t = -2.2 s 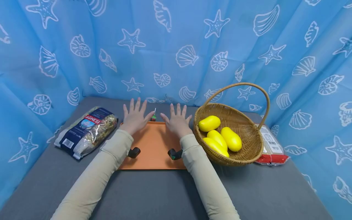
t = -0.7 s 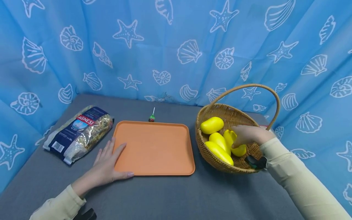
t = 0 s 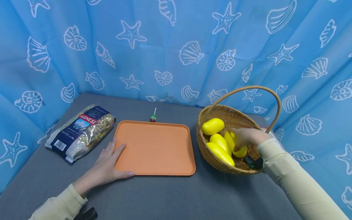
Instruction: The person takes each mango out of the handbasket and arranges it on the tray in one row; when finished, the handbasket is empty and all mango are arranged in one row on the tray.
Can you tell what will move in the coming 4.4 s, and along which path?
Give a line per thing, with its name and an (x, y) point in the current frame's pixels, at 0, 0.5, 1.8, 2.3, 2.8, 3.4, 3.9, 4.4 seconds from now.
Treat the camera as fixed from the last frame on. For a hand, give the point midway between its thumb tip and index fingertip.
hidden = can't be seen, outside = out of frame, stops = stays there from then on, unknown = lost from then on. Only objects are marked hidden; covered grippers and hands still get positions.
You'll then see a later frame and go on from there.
yellow mango: (235, 144) (235, 143) (238, 133) (234, 135) (206, 143) (151, 138) (134, 133) (125, 135)
right hand: (235, 140) (234, 141) (237, 133) (232, 135) (206, 142) (152, 134) (136, 129) (127, 129)

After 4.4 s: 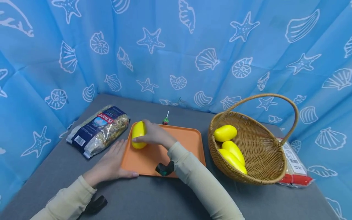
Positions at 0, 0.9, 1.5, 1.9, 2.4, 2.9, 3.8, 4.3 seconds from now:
right hand: (142, 130) (140, 130) (144, 127) (172, 132) (229, 137) (235, 144) (234, 149) (235, 151)

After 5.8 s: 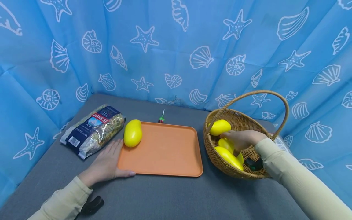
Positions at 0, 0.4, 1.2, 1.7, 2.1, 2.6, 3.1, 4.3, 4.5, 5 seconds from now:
yellow mango: (228, 147) (232, 147) (238, 148) (245, 151) (249, 145) (250, 136) (221, 137) (159, 138) (156, 136) (153, 133)
right hand: (230, 148) (233, 147) (239, 149) (245, 149) (252, 142) (256, 136) (228, 139) (160, 140) (158, 140) (154, 139)

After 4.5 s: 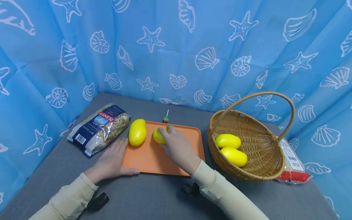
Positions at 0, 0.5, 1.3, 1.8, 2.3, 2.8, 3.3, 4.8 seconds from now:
yellow mango: (161, 136) (158, 133) stops
right hand: (162, 139) (159, 138) (157, 139) (157, 139) (158, 139) (161, 138) (185, 137) (230, 137)

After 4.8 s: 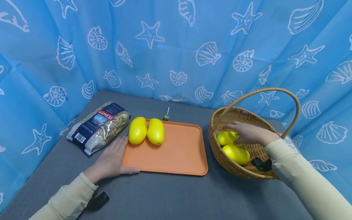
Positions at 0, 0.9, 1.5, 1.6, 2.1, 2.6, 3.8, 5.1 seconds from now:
yellow mango: (228, 137) (230, 135) (230, 136) (230, 136) (235, 134) (242, 132) (242, 141) (182, 143)
right hand: (231, 135) (230, 131) (234, 136) (234, 136) (238, 133) (246, 130) (247, 142) (188, 145)

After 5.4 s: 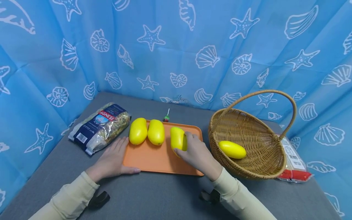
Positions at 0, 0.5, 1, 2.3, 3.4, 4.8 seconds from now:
yellow mango: (178, 140) (174, 136) stops
right hand: (183, 142) (178, 138) (176, 135) (175, 136) (209, 140) (230, 146)

